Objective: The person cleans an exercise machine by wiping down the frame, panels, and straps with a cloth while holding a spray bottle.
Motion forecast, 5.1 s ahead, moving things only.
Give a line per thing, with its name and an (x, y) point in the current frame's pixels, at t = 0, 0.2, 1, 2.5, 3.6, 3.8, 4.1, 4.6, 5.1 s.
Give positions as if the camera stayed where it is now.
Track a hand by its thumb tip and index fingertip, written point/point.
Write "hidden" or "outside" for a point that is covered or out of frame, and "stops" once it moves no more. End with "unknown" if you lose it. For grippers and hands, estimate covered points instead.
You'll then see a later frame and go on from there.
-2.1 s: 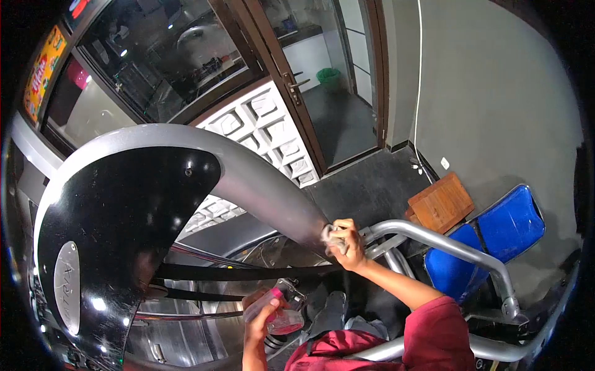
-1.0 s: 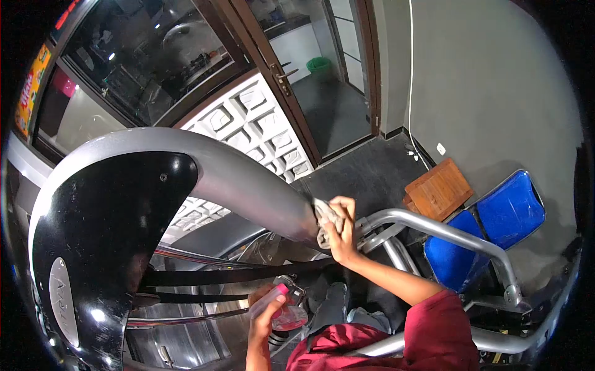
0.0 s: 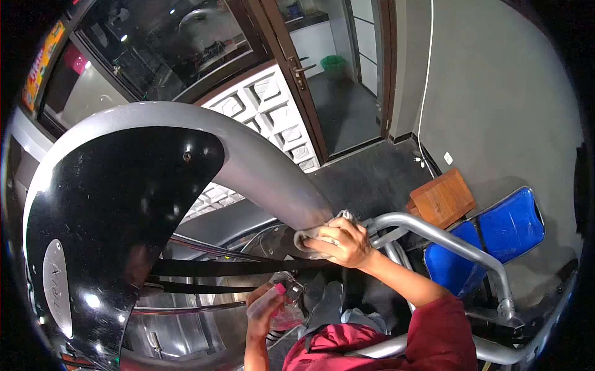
grey cleaning cloth: (321, 237) (324, 246) (347, 245) (322, 259) (344, 256) (344, 243) (347, 248) (341, 257) (340, 268)
clear spray bottle with pink nozzle: (278, 308) (278, 310) (288, 305) (288, 303) (293, 294) (294, 295) (296, 292) (292, 291) (280, 305)
left hand: (280, 296)/(283, 296) (280, 297)/(283, 298) (290, 291)/(293, 294) (293, 291)/(295, 292) (299, 281)/(302, 284) (300, 282)/(303, 285) (306, 280)/(308, 281) (296, 283)/(301, 283) (287, 293)/(291, 293)
right hand: (317, 245)/(307, 241) (327, 252)/(321, 250) (344, 241)/(348, 229) (341, 242)/(324, 242) (345, 239)/(349, 228) (344, 225)/(342, 215) (343, 231)/(341, 224) (347, 239)/(348, 236) (337, 243)/(327, 254)

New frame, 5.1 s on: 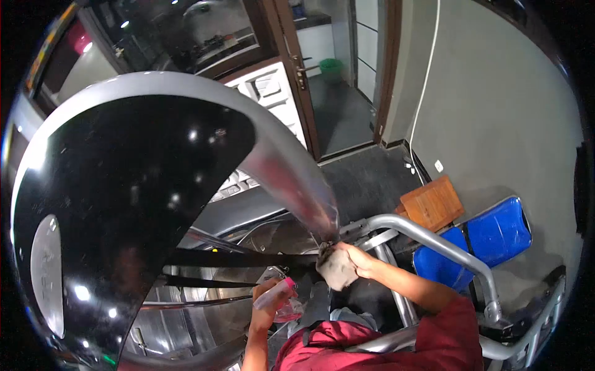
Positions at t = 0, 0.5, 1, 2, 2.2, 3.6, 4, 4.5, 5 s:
grey cleaning cloth: (336, 266) (246, 260) (243, 258) (194, 263) (230, 259) (252, 264) (288, 268) (303, 267) (317, 265)
clear spray bottle with pink nozzle: (281, 301) (238, 336) (196, 325) (214, 336) (213, 341) (251, 325) (256, 321) (261, 296) (268, 275)
left hand: (289, 289)/(291, 289) (241, 320)/(241, 316) (193, 303)/(195, 298) (206, 318)/(211, 311) (207, 325)/(212, 319) (240, 310)/(249, 303) (252, 310)/(258, 304) (265, 277)/(263, 280) (277, 262)/(267, 252)
right hand: (334, 241)/(323, 252) (226, 265)/(230, 224) (224, 268)/(234, 228) (187, 268)/(172, 245) (234, 274)/(208, 259) (251, 270)/(235, 247) (289, 268)/(274, 254) (304, 271)/(291, 254) (323, 267)/(308, 253)

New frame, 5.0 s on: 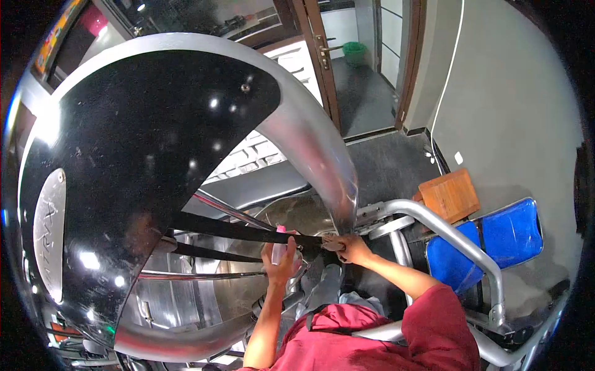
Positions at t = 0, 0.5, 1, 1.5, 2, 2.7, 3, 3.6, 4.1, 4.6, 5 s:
grey cleaning cloth: (333, 245) (338, 246) (338, 245) (337, 246) (342, 248) (351, 246) (347, 247) (348, 250) (348, 252) (323, 258) (332, 256)
clear spray bottle with pink nozzle: (284, 252) (293, 254) (298, 257) (299, 254) (298, 252) (297, 252) (297, 251) (297, 251) (297, 253) stops
left hand: (293, 239)/(284, 228) (302, 241)/(300, 235) (308, 246)/(294, 235) (306, 246)/(290, 232) (305, 245)/(295, 230) (305, 246)/(303, 236) (305, 246)/(303, 236) (306, 245)/(305, 237) (309, 245)/(306, 236) (310, 244)/(302, 226) (312, 240)/(305, 229)
right hand: (338, 248)/(325, 233) (341, 251)/(332, 238) (341, 249)/(336, 243) (339, 253)/(335, 245) (342, 248)/(346, 247) (347, 243)/(354, 243) (350, 239)/(352, 241) (363, 243)/(359, 239) (357, 243)/(352, 234) (342, 245)/(335, 236) (347, 244)/(338, 237)

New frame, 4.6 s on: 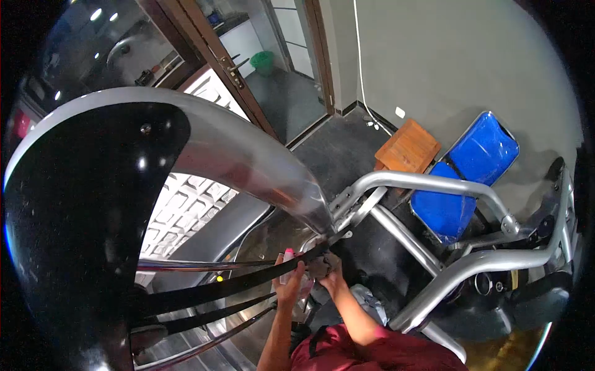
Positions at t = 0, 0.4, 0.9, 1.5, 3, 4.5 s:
grey cleaning cloth: (319, 266) (326, 260) (325, 257) (311, 269) (260, 283) (246, 349)
clear spray bottle with pink nozzle: (294, 272) (296, 274) (302, 266) (252, 338) (232, 367) outside
left hand: (299, 261)/(283, 248) (299, 256)/(287, 249) (311, 248)/(300, 243) (253, 321)/(254, 320) (225, 353)/(230, 352) outside
right hand: (330, 246)/(320, 241) (335, 243)/(322, 240) (334, 232)/(317, 231) (317, 246)/(300, 245) (266, 256)/(239, 258) (241, 359)/(235, 327)

